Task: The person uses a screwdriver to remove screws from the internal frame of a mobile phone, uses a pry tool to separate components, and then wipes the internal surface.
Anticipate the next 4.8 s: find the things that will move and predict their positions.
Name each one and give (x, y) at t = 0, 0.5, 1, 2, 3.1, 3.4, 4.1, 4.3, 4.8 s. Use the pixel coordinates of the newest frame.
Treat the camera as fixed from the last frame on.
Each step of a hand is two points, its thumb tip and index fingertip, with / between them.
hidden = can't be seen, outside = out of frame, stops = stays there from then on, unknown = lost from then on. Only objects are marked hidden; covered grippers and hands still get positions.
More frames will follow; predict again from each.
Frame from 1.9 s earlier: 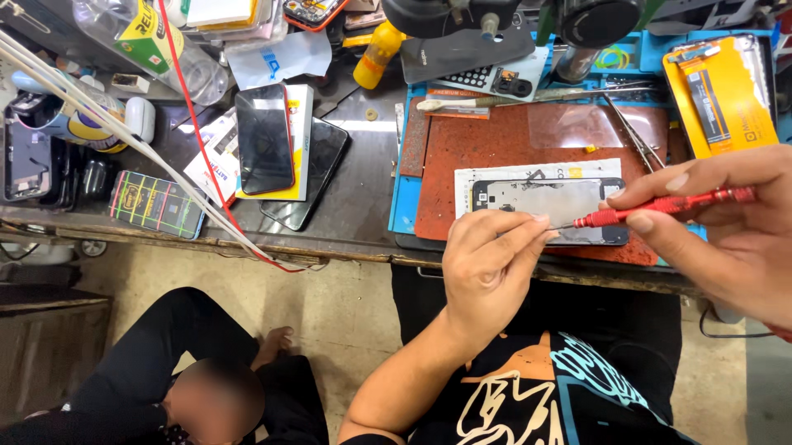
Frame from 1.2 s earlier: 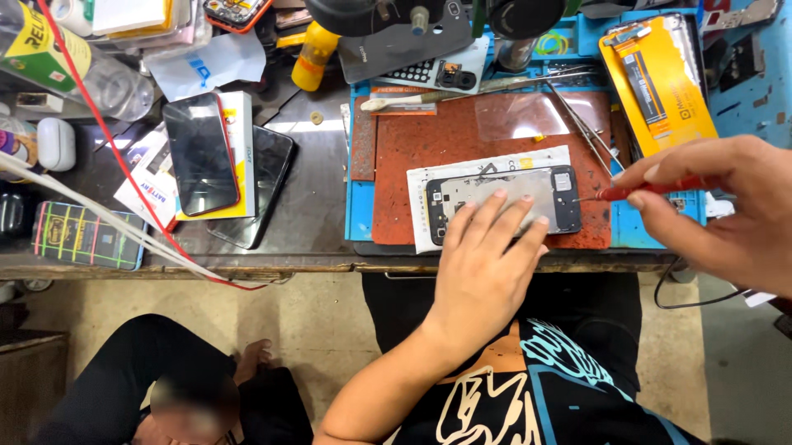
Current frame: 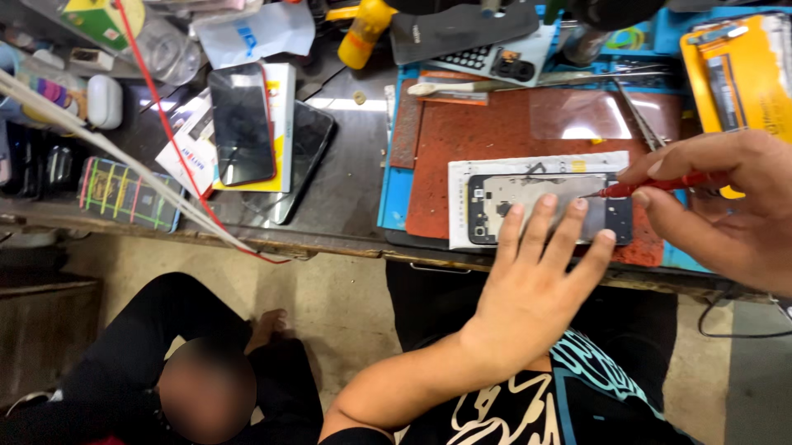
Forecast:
red precision screwdriver: (656, 184) (564, 165) (554, 164) (525, 169) (694, 223) (683, 240) (668, 231) (756, 255) (552, 131)
metal tweezers: (639, 120) (639, 120) (639, 120) (639, 120) (639, 120) (639, 120) (639, 120) (639, 120) (638, 137)
left hand: (579, 274)/(605, 234) (580, 277)/(595, 227) (587, 280)/(596, 231) (579, 281)/(593, 232) (569, 288)/(598, 241) (566, 287)/(596, 241) (567, 286)/(594, 239) (577, 312)/(590, 256) (550, 379)/(557, 363)
right hand: (651, 189)/(659, 172) (550, 171)/(561, 146) (547, 174)/(553, 148) (521, 188)/(509, 161) (671, 226)/(685, 200) (665, 256)/(673, 228) (642, 271)/(631, 219) (740, 267)/outside (565, 145)/(544, 120)

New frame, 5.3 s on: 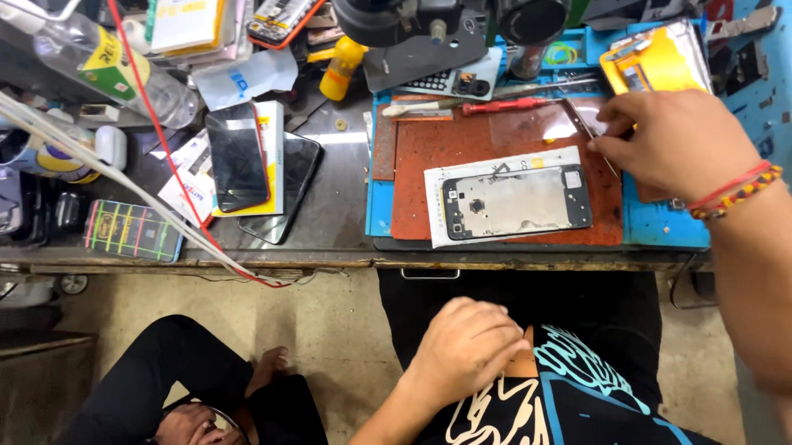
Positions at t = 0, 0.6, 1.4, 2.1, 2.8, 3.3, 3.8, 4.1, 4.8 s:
black phone frame with silver plate: (517, 203) (511, 197) (513, 189) (508, 190) stops
metal tweezers: (589, 133) (702, 188) (668, 244) (662, 250) (666, 251) (663, 248) (659, 246) (639, 247) (643, 242)
left hand: (524, 345)/(516, 334) (533, 247)/(551, 216) (517, 237)/(544, 214) (512, 236)/(541, 214) (513, 236)/(541, 214) (510, 233)/(539, 212) (509, 233)/(539, 213) (515, 229)/(534, 189) (507, 234)/(531, 212)
right hand: (599, 144)/(610, 119) (679, 190)/(690, 172) (615, 245)/(646, 243) (609, 248)/(638, 247) (614, 251)/(643, 249) (610, 248)/(635, 246) (607, 251)/(633, 247) (600, 252)/(624, 246) (598, 245)/(621, 242)

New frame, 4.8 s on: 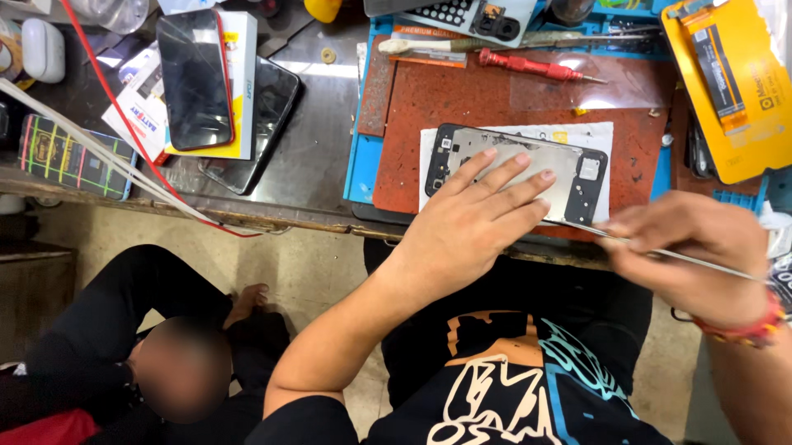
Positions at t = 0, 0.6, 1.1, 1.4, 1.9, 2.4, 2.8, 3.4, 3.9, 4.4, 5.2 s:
black phone frame with silver plate: (516, 176) (511, 175) (504, 175) (499, 176) (508, 181) (517, 170) (519, 171) (516, 170) stops
metal tweezers: (662, 252) (675, 291) (620, 231) (613, 233) (601, 236) (594, 218) (536, 277) (506, 276) (510, 267) (523, 275) (509, 258)
left hand: (509, 223)/(541, 201) (521, 286)/(532, 276) (491, 300)/(500, 290) (473, 279)/(481, 261) (461, 230)/(418, 179) (480, 234)/(430, 146) (476, 230)/(425, 153) (470, 238)/(417, 150) (471, 237)/(419, 150) (475, 234)/(418, 149) (472, 230)/(418, 147)
right hand: (609, 247)/(636, 248) (631, 244)/(619, 233) (582, 214)/(592, 218) (695, 174)/(701, 200) (552, 236)/(566, 228) (541, 211)/(563, 214) (486, 257)/(503, 256) (470, 250)/(482, 252) (473, 242)/(486, 245) (480, 239)/(494, 243) (470, 230)/(481, 231)

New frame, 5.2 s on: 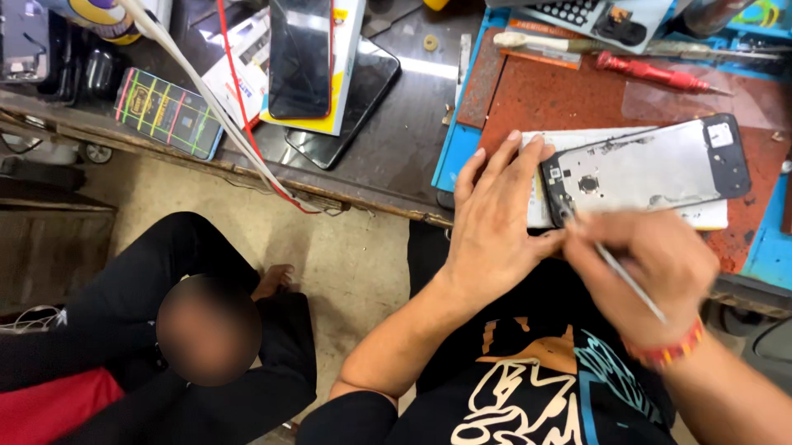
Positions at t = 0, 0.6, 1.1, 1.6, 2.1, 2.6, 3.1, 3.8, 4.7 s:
metal tweezers: (614, 265) (604, 257) (624, 272) (624, 276) (626, 275) (614, 258) (608, 249) (680, 277) (585, 273)
left hand: (569, 232)/(536, 140) (569, 235)/(538, 142) (574, 232)/(543, 145) (573, 233)/(548, 151) (572, 235)/(542, 151) (565, 233)/(543, 156) (563, 238)/(545, 177) (571, 236)/(548, 203) (569, 233)/(542, 152)
right hand: (571, 232)/(587, 234) (573, 227)/(585, 228) (584, 241)/(599, 244) (582, 241)/(597, 242) (581, 239)/(601, 244) (575, 231)/(594, 235) (576, 236)/(591, 237) (615, 259)/(640, 260) (580, 254)/(563, 220)

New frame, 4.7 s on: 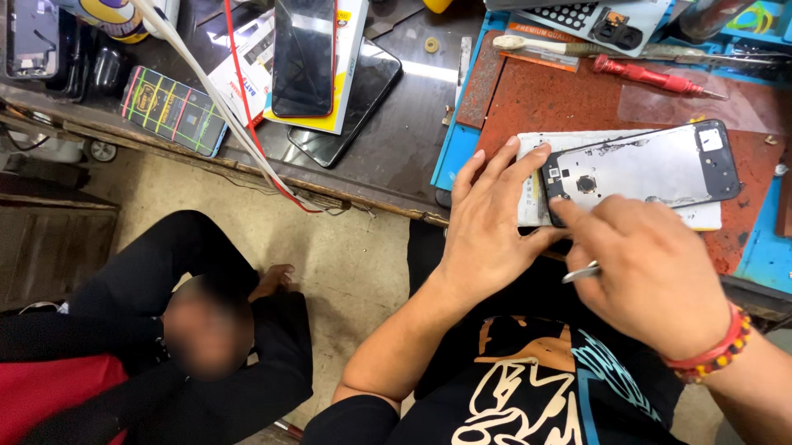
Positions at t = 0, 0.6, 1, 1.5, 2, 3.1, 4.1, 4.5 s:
metal tweezers: (584, 272) (719, 214) (710, 192) (616, 226) (635, 223) (762, 183) (713, 203) (757, 184)
left hand: (569, 232)/(542, 151) (580, 240)/(535, 143) (587, 237)/(540, 154) (582, 237)/(540, 154) (582, 239)/(535, 151) (592, 239)/(548, 155) stops
right hand: (579, 252)/(563, 219) (710, 186)/(680, 208) (664, 169)/(693, 174) (581, 199)/(606, 203) (585, 191)/(612, 202) (712, 161)/(730, 168) (698, 173)/(716, 180) (716, 163)/(738, 184)

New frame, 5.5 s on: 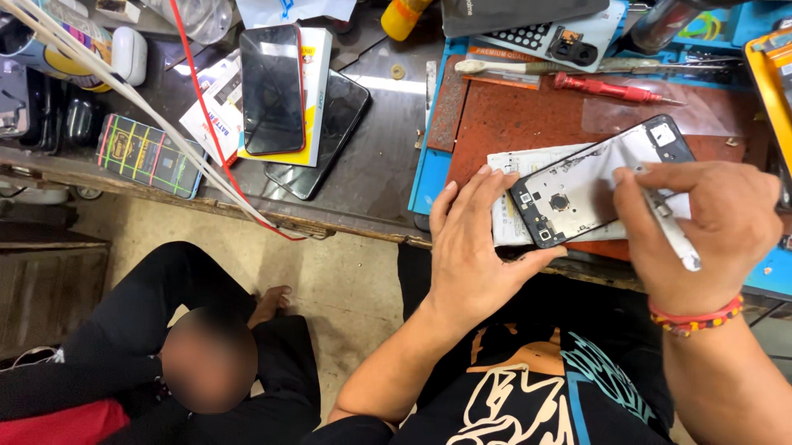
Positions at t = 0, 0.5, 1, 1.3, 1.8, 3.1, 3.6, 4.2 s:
metal tweezers: (662, 213) (578, 255) (585, 256) (587, 262) (583, 255) (576, 247) (596, 276) (601, 262)
left hand: (558, 254)/(506, 177) (543, 251)/(497, 175) (545, 254)/(501, 177) (546, 255)/(496, 175) (544, 255)/(495, 175) (545, 255)/(493, 173) (548, 256)/(495, 174) (550, 253)/(489, 170)
right hand: (631, 191)/(645, 194) (542, 234)/(558, 231) (544, 234)/(564, 235) (541, 235)/(563, 242) (545, 235)/(566, 236) (542, 232)/(562, 231) (553, 246)/(568, 243) (554, 242)/(573, 240)

